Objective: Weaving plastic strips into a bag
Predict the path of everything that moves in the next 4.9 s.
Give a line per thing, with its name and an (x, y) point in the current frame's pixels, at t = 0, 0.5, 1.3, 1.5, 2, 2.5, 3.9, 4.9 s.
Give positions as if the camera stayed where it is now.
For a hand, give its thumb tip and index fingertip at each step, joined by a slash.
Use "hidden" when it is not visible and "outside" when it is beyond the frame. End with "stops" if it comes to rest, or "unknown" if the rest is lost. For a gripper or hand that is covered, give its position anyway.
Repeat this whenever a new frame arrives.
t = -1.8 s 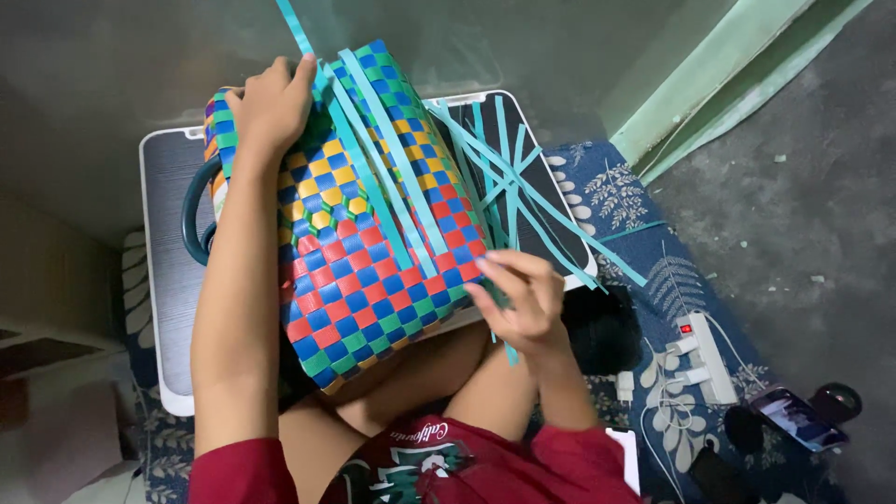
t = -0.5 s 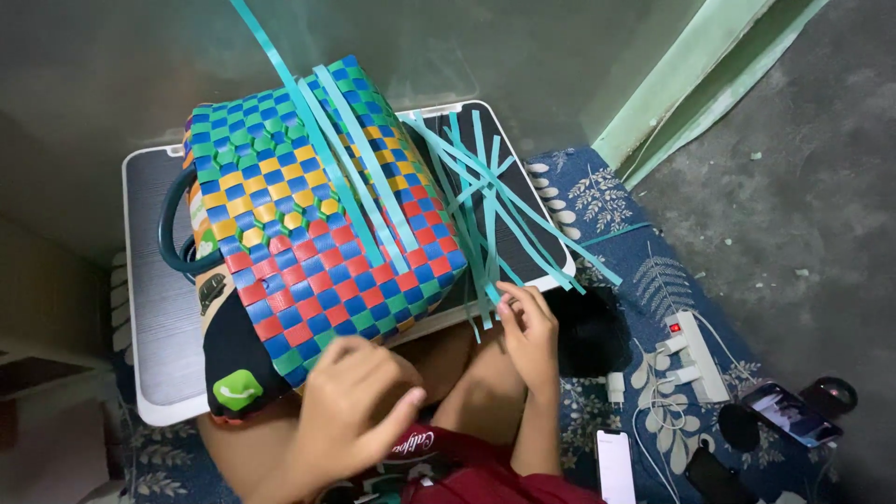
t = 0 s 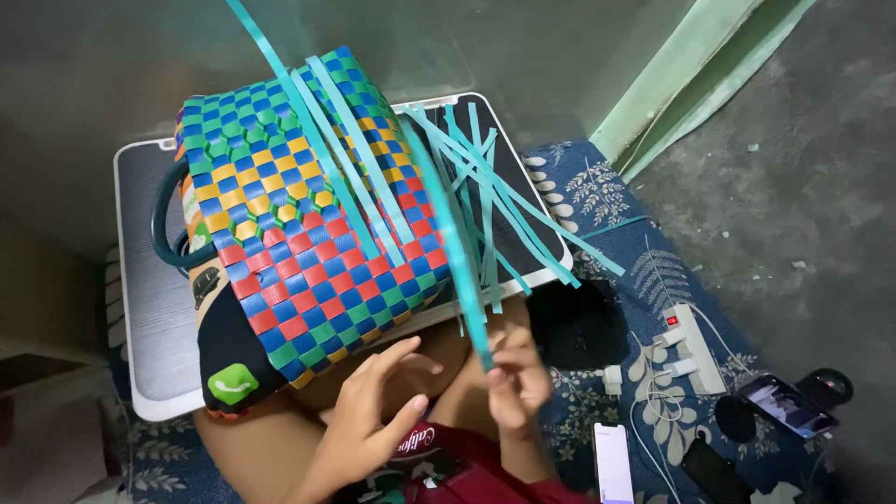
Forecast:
long teal plastic strip: (454, 245) (218, 288) (277, 271) (385, 313) (429, 338) (423, 380) (617, 257) (508, 290)
left hand: (422, 396)/(419, 342) (329, 377)/(345, 341) (397, 375)/(398, 387) (438, 395)/(431, 411) (466, 441)/(444, 441) (378, 368)/(373, 360) (393, 279)/(407, 259) (216, 349)/(191, 338)
right hand: (496, 373)/(493, 359) (408, 409)/(400, 404) (448, 378)/(428, 366) (440, 333)/(417, 309) (413, 287)/(394, 275) (387, 352)/(388, 347) (453, 261)/(445, 254) (614, 318)/(597, 311)

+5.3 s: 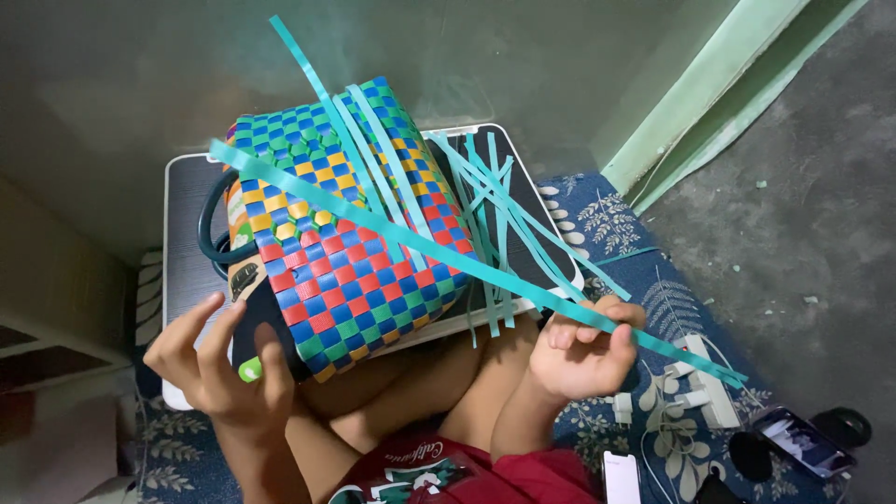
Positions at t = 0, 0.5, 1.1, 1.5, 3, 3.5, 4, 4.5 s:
long teal plastic strip: (473, 267) (511, 297) (502, 306) (522, 271) (473, 297) (483, 319) (502, 362) (479, 408)
left hand: (256, 325)/(240, 307) (308, 305)/(285, 287) (256, 364)/(258, 309) outside/(121, 467) (158, 448)/(154, 421) (345, 304)/(345, 302) (370, 268)/(372, 254) (411, 317)/(437, 295)
right hand: (625, 329)/(610, 318) (637, 347)/(620, 337) (661, 354)/(632, 324) (644, 307)/(615, 300) (664, 336)/(661, 330) (674, 353)/(665, 348) (560, 417)/(565, 360) (414, 337)/(409, 338)

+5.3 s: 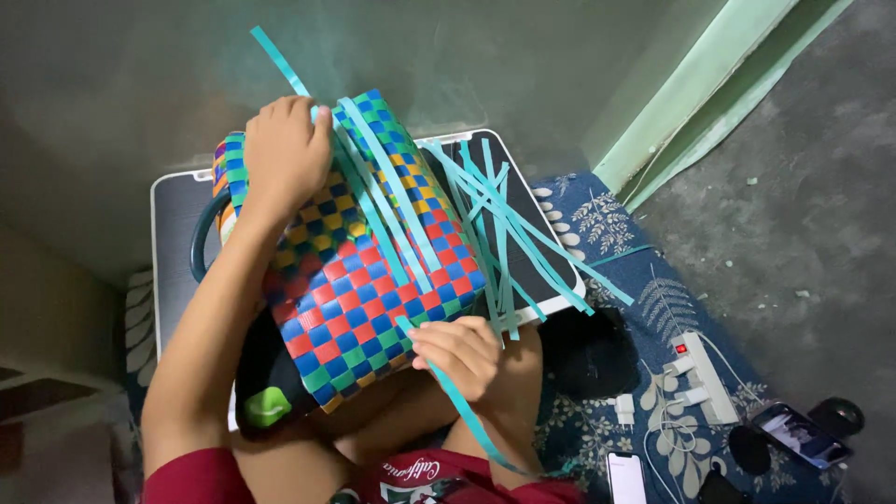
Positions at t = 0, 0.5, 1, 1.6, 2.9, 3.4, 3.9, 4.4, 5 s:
long teal plastic strip: (472, 421) (461, 410) (470, 422) (466, 436) (463, 428) (477, 414) (481, 406) (478, 372) (458, 362)
left hand: (329, 111)/(314, 110) (334, 113)/(318, 124) (321, 110)/(298, 103) (327, 160)/(314, 167) (322, 171)/(307, 164) (323, 170)/(307, 165) (349, 187)/(330, 191) (331, 168)/(317, 175) (331, 167)/(315, 181)
right hand: (418, 359)/(417, 360) (397, 325)/(397, 329) (409, 344)/(407, 350) (415, 357)/(407, 350) (427, 342)/(419, 328) (427, 323)/(409, 328) (421, 326)/(420, 332) (417, 313)/(412, 315) (422, 321)/(415, 318)

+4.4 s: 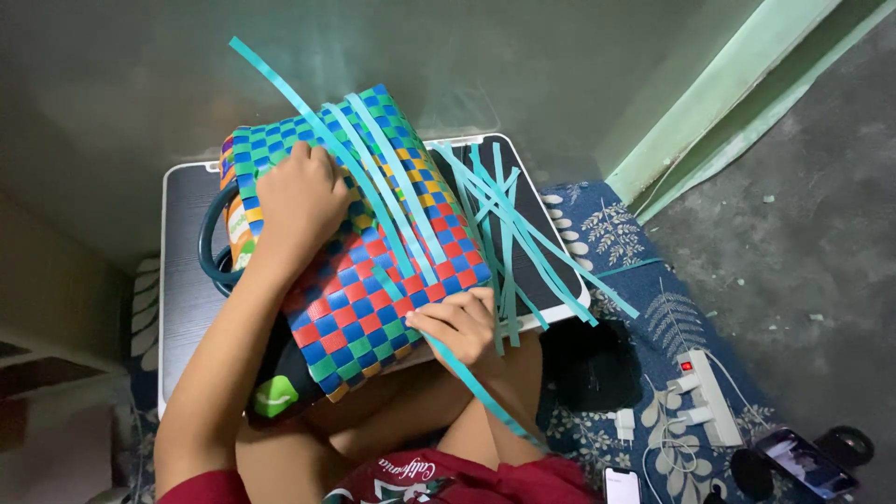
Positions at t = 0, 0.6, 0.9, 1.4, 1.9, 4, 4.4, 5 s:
long teal plastic strip: (468, 379) (449, 370) (445, 373) (444, 367) (432, 343) (424, 341) (428, 341) (386, 285)
left hand: (333, 165)/(319, 171) (333, 164)/(317, 177) (379, 199)/(350, 224) (383, 229)/(354, 233) (350, 228)/(347, 202) (298, 191)/(330, 208) (351, 222)/(353, 203) (318, 133)/(304, 123)
right hand: (409, 316)/(404, 318) (414, 324)/(407, 321) (423, 325)/(413, 326) (426, 322)/(415, 323) (467, 298)/(450, 297) (624, 439)/(617, 452) (599, 416)/(595, 434) (624, 366)/(623, 429)

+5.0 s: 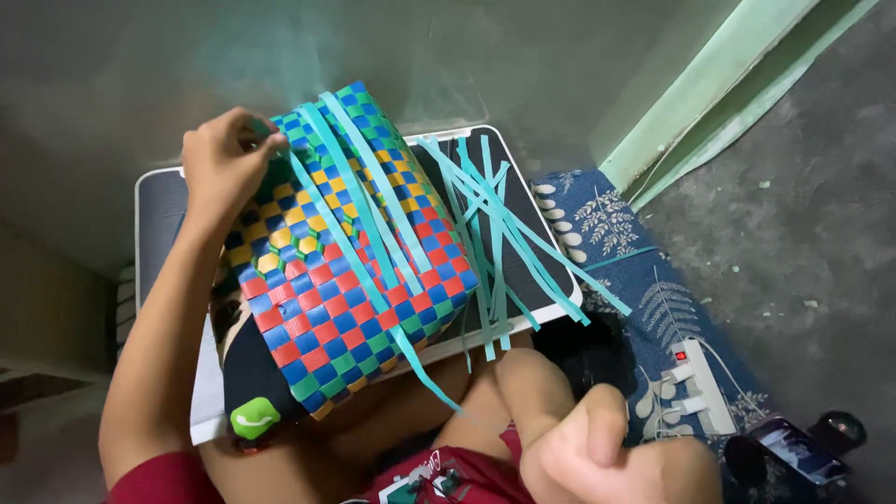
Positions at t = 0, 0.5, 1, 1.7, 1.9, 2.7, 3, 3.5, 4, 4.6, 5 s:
multicolored checkered woven bag: (336, 248) (339, 253) (338, 248) (337, 245) (340, 244) (339, 246) (337, 246) (328, 244) (311, 253) stops
long teal plastic strip: (371, 290) (323, 204) (330, 206) (340, 213) (338, 218) (328, 210) (330, 215) (328, 208) (335, 230) (318, 193) (320, 191)
left hand: (287, 139)/(271, 130) (235, 63)/(220, 63) (268, 115)/(210, 88) (307, 148)/(302, 123) (321, 169)/(311, 140) (296, 145)/(270, 133) (300, 147)/(279, 132) (300, 150)/(277, 134) (313, 206)/(296, 188) (357, 286)/(348, 258) (362, 295)/(357, 264)
right hand: (606, 407)/(604, 474) (429, 361)/(432, 341) (411, 367)/(412, 382) (399, 337)/(409, 353) (402, 348)/(409, 346) (395, 322)/(394, 323) (396, 316)/(394, 301) (361, 294)/(361, 255) (366, 300)/(356, 281) (358, 291)/(366, 279) (363, 291)/(374, 283)

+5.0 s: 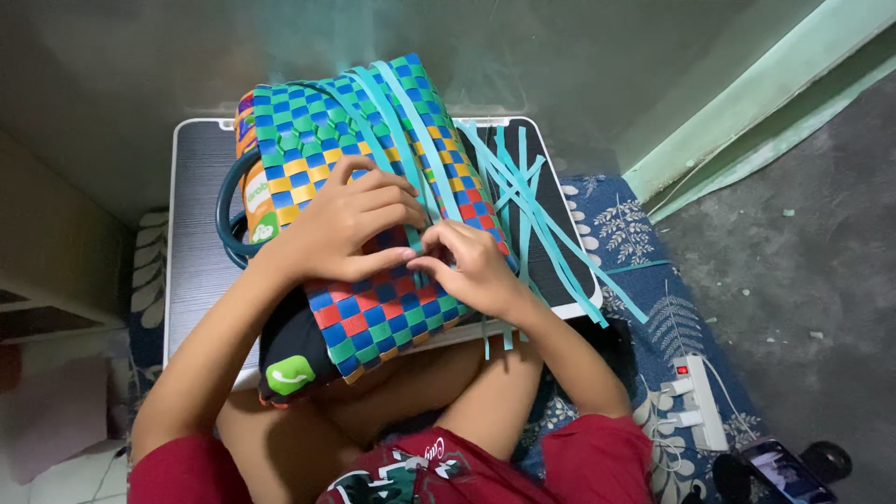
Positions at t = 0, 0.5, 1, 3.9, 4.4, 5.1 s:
long teal plastic strip: (379, 155) (374, 155) (375, 156) (379, 186) (379, 186) (392, 178)
left hand: (423, 258)/(417, 229) (423, 259)/(421, 230) (421, 258)/(418, 231) (301, 260)/(282, 223) (368, 270)/(363, 221) (387, 185)/(386, 127)

